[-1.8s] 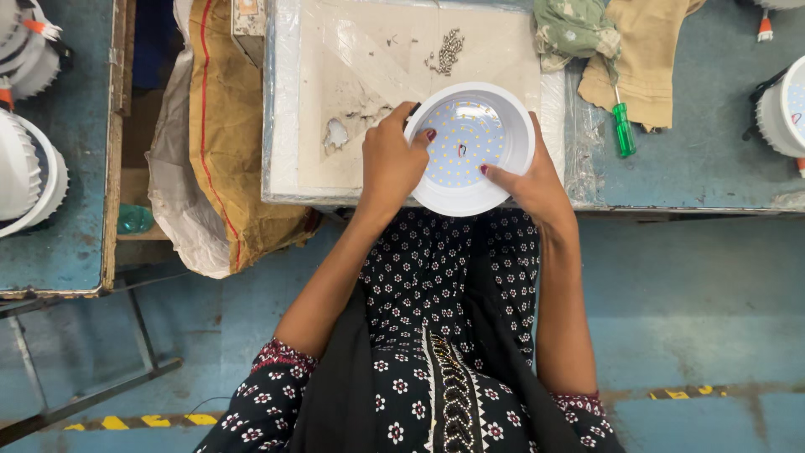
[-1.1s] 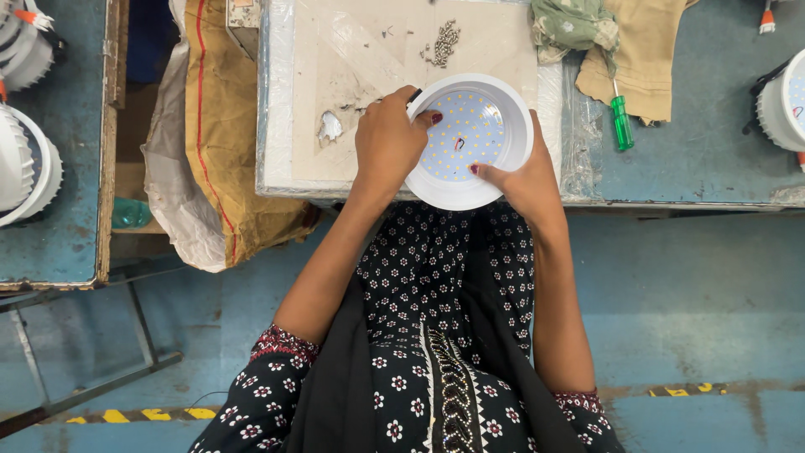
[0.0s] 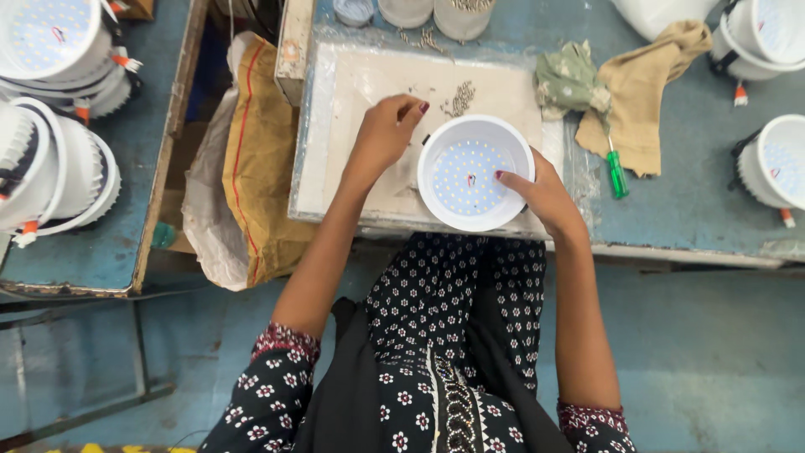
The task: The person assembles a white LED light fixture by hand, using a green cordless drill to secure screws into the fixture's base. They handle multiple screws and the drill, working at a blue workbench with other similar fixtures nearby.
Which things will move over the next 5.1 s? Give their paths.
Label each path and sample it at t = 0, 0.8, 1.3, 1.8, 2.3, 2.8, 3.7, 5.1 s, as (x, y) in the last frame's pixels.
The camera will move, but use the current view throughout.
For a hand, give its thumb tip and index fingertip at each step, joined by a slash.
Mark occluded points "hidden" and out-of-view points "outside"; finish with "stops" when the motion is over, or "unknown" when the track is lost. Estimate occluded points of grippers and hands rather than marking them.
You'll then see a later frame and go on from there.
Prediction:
white round LED light fixture: (475, 172) (442, 179) (442, 179) (442, 179) (442, 179) (442, 179) (465, 159) (468, 157)
green electric drill: hidden hidden outside outside outside (665, 32) (637, 22) (631, 23)
left hand: (421, 112)/(419, 115) (443, 96)/(438, 97) (437, 125)/(443, 113) (471, 200)/(472, 193) (480, 203)/(482, 194) (478, 192)/(479, 187) (438, 142)/(411, 106) (425, 144)/(422, 125)

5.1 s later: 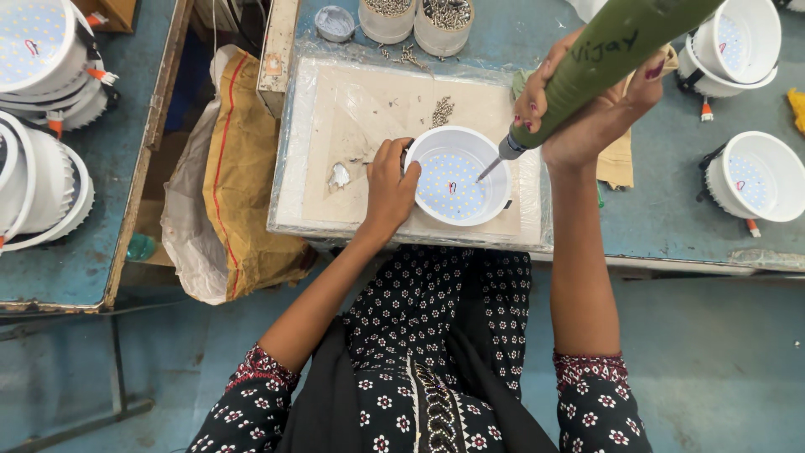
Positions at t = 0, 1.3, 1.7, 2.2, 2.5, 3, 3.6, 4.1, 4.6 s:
green electric drill: (601, 60) (652, 64) (627, 66) (605, 65) (597, 68) (595, 68) (624, 55) (677, 56) (688, 65)
left hand: (416, 163)/(413, 147) (473, 193)/(468, 185) (465, 180)/(450, 137) (419, 156)/(419, 140) (418, 161)/(418, 143) (417, 161)/(417, 144) (425, 117)/(420, 118) (465, 184)/(460, 178) (477, 211)/(476, 180)
right hand: (674, 72)/(557, 84) (803, 95)/(613, 71) (739, 99)/(589, 63) (670, 86)/(560, 86) (665, 89)/(554, 92) (671, 83)/(553, 91) (707, 74)/(568, 91) (789, 98)/(607, 100) outside/(611, 109)

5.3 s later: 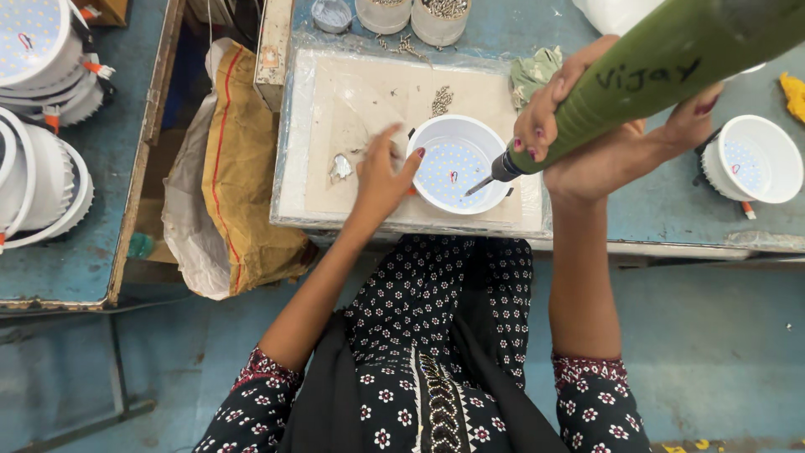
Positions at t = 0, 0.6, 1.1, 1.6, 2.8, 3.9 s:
white round LED light fixture: (459, 164) (455, 165) (451, 165) (450, 165) (440, 155) (420, 150)
green electric drill: (635, 82) (609, 101) (583, 125) (542, 31) hidden hidden
left hand: (422, 152)/(401, 123) (416, 160)/(416, 129) (414, 156)/(414, 127) (405, 160)/(404, 129) (387, 153)/(390, 123) (366, 157)/(371, 157)
right hand: (752, 105)/(578, 113) (655, 145)/(534, 131) (611, 165)/(505, 144) outside/(521, 1) (635, 178)/(619, 197) (626, 181)/(616, 203)

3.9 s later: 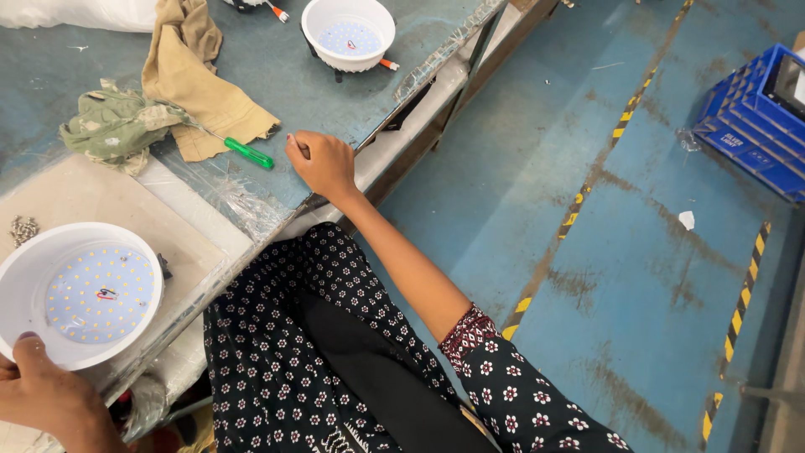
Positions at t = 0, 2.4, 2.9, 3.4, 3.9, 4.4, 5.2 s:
white round LED light fixture: (76, 294) hidden (88, 281) (60, 277) (78, 288) (81, 311) (52, 286)
right hand: (289, 138)/(306, 157) (266, 139)/(282, 156) (297, 135)/(308, 152) (285, 130)/(301, 149) (292, 132)/(307, 151) (296, 131)/(312, 149) (283, 132)/(295, 146)

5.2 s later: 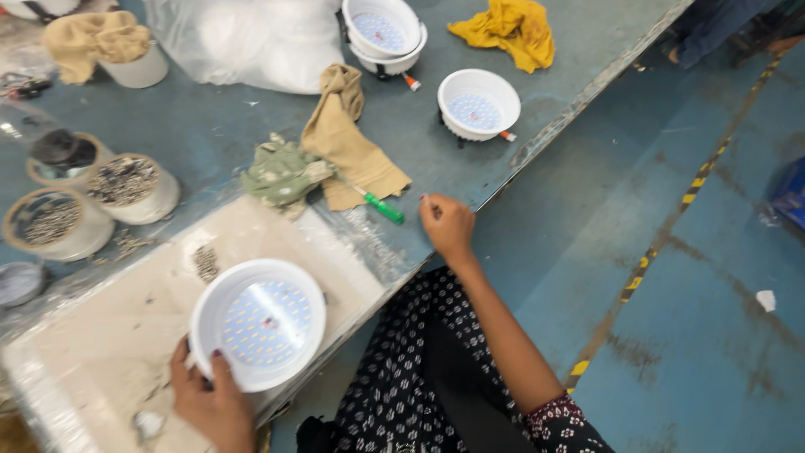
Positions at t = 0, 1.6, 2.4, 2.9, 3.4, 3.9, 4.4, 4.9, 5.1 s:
white round LED light fixture: (258, 325) (255, 368) (252, 339) stops
green electric drill: hidden hidden hidden hidden hidden outside outside (39, 238) (55, 217)
left hand: (218, 356)/(190, 338) (157, 358)/(152, 349) (210, 294)/(210, 282) (203, 297)/(203, 285) (158, 278)/(166, 273) (232, 297)/(218, 281) (212, 308)/(179, 287) (213, 304)/(174, 290) (214, 301)/(172, 287)
right hand: (423, 197)/(429, 208) (320, 321)/(321, 313) (263, 271)/(273, 248) unknown

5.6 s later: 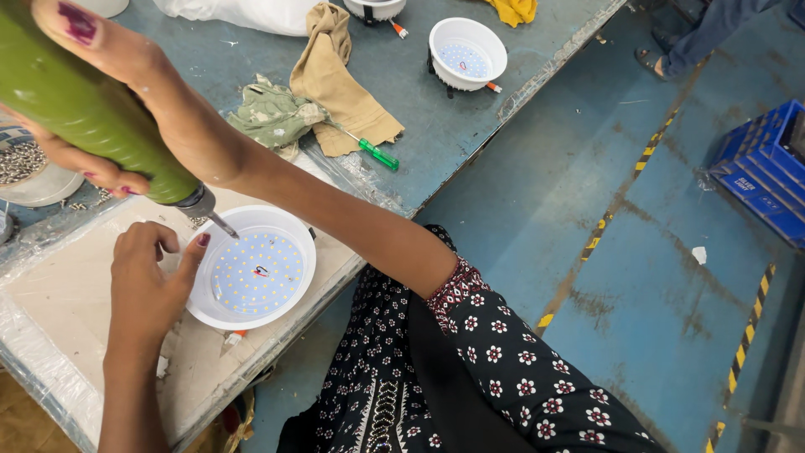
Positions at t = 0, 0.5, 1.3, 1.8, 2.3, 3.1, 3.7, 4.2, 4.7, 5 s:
white round LED light fixture: (250, 267) (252, 263) (269, 280) (274, 277) (279, 275) (284, 269) (276, 257) stops
green electric drill: (76, 101) (100, 113) (205, 139) (184, 160) (173, 170) (182, 171) (241, 129) (222, 132) (221, 124) (215, 121)
left hand: (203, 243)/(178, 249) (203, 242)/(186, 254) (232, 256)/(214, 274) (235, 254)/(219, 273) (238, 251)/(219, 271) (237, 250)/(221, 267) (201, 238)/(198, 237) (214, 201)/(206, 200) (225, 193)/(213, 196) (283, 269)/(265, 260)
right hand: (88, 19)/(28, 119) (125, 48)/(68, 138) (267, 101)/(202, 164) (246, 122)/(185, 187) (238, 129)/(162, 189) (233, 123)/(179, 205) (294, 125)/(232, 130) (242, 166)/(221, 163) (256, 149)/(223, 164) (289, 74)/(220, 176)

